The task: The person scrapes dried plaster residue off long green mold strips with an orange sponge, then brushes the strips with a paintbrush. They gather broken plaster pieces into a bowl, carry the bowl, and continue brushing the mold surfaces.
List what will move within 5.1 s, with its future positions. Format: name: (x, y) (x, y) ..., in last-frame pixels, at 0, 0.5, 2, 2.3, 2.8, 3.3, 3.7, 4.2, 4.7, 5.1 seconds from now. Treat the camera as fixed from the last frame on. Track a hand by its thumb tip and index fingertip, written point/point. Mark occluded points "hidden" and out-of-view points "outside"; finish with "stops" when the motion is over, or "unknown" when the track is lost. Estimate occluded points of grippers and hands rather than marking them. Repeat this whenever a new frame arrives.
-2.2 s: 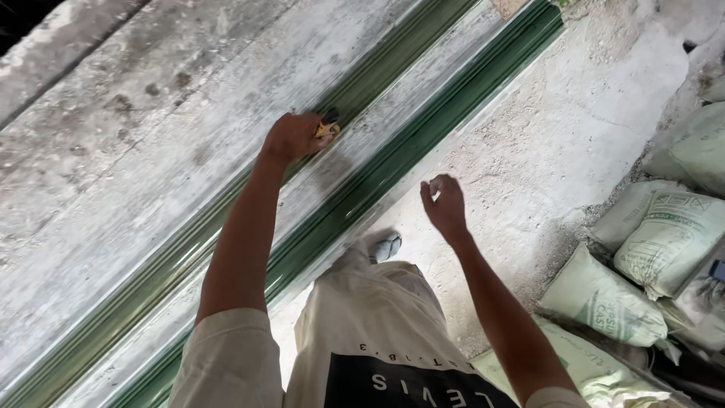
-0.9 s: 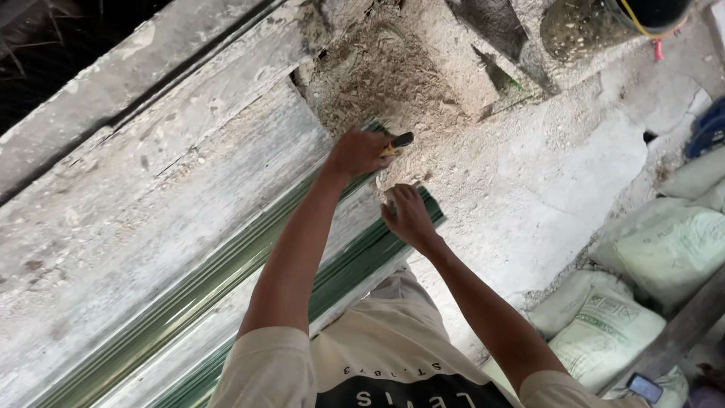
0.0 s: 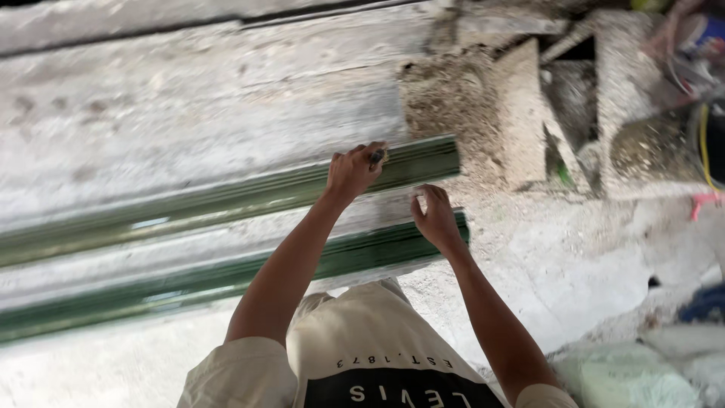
yellow paintbrush with black-tipped handle: (377, 156) (192, 186) outside outside outside outside outside outside (150, 202) (254, 182)
left hand: (377, 163)/(382, 143) (192, 193)/(192, 176) outside outside outside outside outside outside (157, 208)/(158, 196) (262, 187)/(261, 173)
right hand: (414, 200)/(416, 193) (253, 228)/(252, 223) outside outside outside outside outside (116, 354)/(123, 346) (258, 322)/(261, 316) (377, 261)/(381, 256)

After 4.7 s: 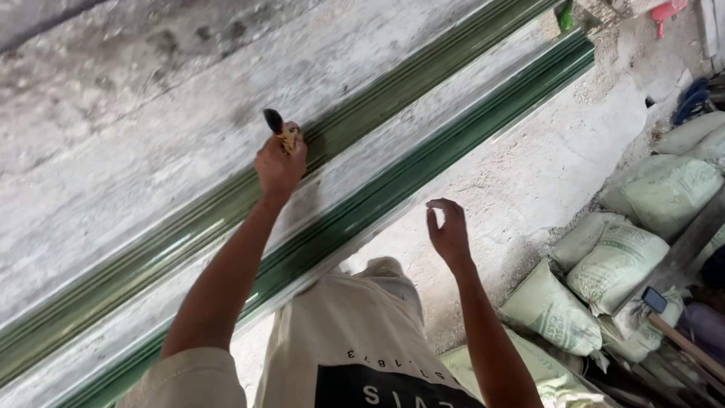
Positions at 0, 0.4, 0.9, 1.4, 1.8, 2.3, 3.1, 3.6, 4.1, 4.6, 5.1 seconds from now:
yellow paintbrush with black-tipped handle: (287, 135) (378, 77) (454, 34) outside outside (363, 96) (77, 263) outside outside outside outside
left hand: (298, 137)/(291, 127) (387, 79)/(381, 67) (461, 35)/(454, 23) outside outside (372, 94)/(359, 93) (92, 266)/(72, 267) outside outside outside outside
right hand: (428, 212)/(429, 205) (504, 116)/(505, 112) (495, 71)/(504, 54) (503, 62)/(509, 62) (500, 64)/(510, 59) (478, 61)/(489, 39) (201, 248)/(217, 237) (34, 344)/(57, 323) outside outside outside

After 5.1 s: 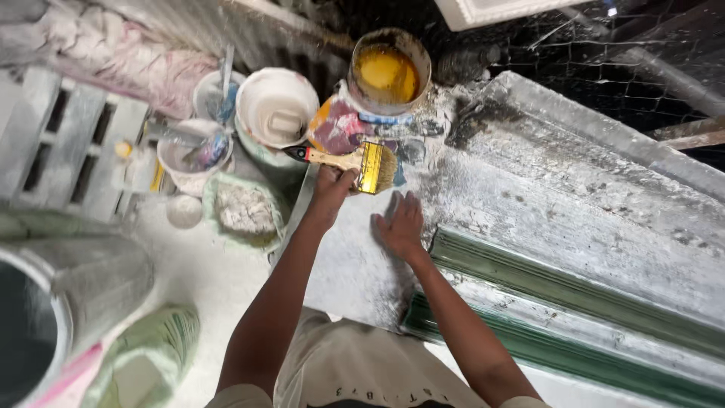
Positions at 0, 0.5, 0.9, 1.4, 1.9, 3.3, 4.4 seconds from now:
yellow paintbrush with black-tipped handle: (355, 163) (415, 76) (404, 62) stops
plaster-coated orange plastic bowl: (276, 108) (276, 108) (276, 108) (273, 112) (250, 124) (345, 209) (319, 260)
small black rectangular plastic scoop: (284, 122) (284, 122) (284, 122) (284, 122) (263, 138) (346, 209) (346, 208)
left hand: (358, 165)/(355, 155) (420, 68)/(417, 67) (389, 77)/(384, 64) (271, 128)/(257, 139) (240, 156)/(244, 155) (270, 239)/(285, 239) (281, 206)/(269, 188)
right hand: (371, 215)/(398, 188) (353, 212)/(395, 186) (354, 217)/(396, 191) (366, 230)/(404, 203) (368, 219)/(406, 192) (400, 236)/(400, 215) (351, 236)/(358, 193)

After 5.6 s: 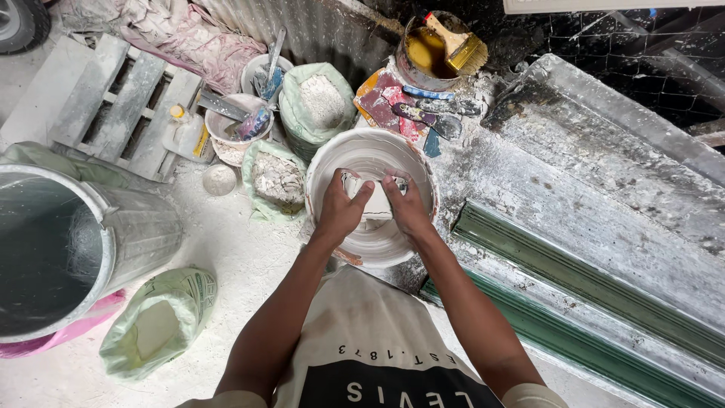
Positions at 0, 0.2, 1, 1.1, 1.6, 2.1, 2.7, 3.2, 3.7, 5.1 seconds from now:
small black rectangular plastic scoop: (370, 196) (361, 190) (368, 189) (369, 192) (376, 175) (382, 182) (379, 191) (379, 194) (389, 185) (388, 183)
left hand: (374, 181)/(356, 171) (369, 182)/(340, 172) (367, 177)/(353, 170) (368, 177)/(354, 173) (389, 193)/(355, 162) (387, 205)/(376, 160) (354, 163)/(344, 179) (352, 161)/(358, 169) (365, 187)/(368, 181) (353, 169)/(356, 158)
right hand: (388, 176)/(387, 171) (383, 176)/(385, 174) (389, 172)/(371, 177) (388, 172)/(374, 178) (406, 170)/(376, 191) (386, 207)/(398, 159) (402, 176)/(397, 170) (406, 172)/(379, 208) (395, 208)/(410, 160) (393, 209)/(412, 173)

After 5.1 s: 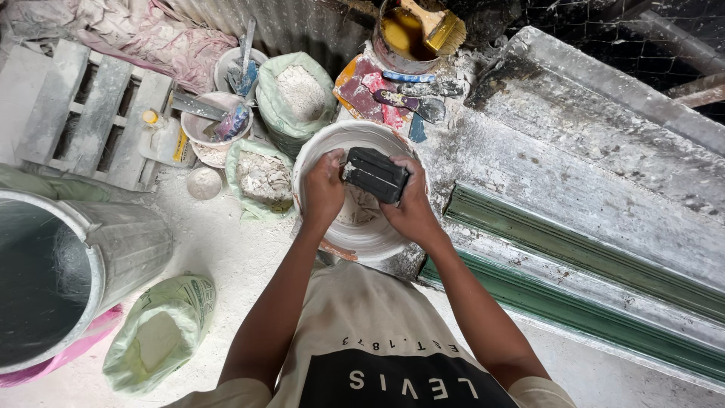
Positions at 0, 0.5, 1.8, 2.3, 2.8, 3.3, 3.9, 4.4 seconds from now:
small black rectangular plastic scoop: (375, 175) (378, 177) (394, 120) stops
left hand: (338, 163)/(340, 151) (365, 193)/(358, 157) (315, 121)/(320, 142) (347, 181)/(331, 149) (311, 202)/(302, 175) (354, 170)/(341, 143) (324, 177)/(313, 132) (324, 138)/(324, 138)
right hand: (383, 200)/(399, 162) (398, 207)/(416, 159) (428, 213)/(441, 201) (401, 187)/(415, 167) (414, 151)/(424, 146) (411, 164)/(414, 140) (397, 162)/(408, 129) (403, 215)/(410, 200)

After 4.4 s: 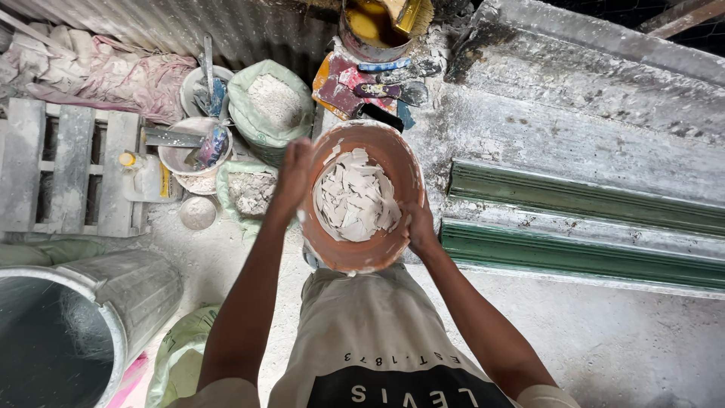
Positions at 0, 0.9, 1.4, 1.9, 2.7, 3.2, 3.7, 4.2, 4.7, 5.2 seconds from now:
plaster-coated orange plastic bowl: (361, 196) (341, 195) (346, 188) (349, 191) (364, 186) (326, 171) (358, 212) (356, 187) (329, 179) (349, 212)
left hand: (308, 145)/(307, 144) (289, 214)/(271, 192) (289, 160)/(281, 148) (284, 194)/(286, 173) (295, 185)/(315, 174) (277, 197)/(300, 179) (282, 203)/(306, 185) (285, 198)/(309, 182) (286, 193)/(307, 179) (284, 212)/(303, 198)
right hand: (402, 203)/(406, 186) (388, 162)/(393, 142) (400, 174)/(396, 160) (405, 154)/(395, 144) (391, 200)/(394, 176) (371, 166)/(377, 144) (379, 198)/(383, 173) (390, 192)/(395, 168) (366, 170)/(375, 147) (377, 207)/(383, 180)

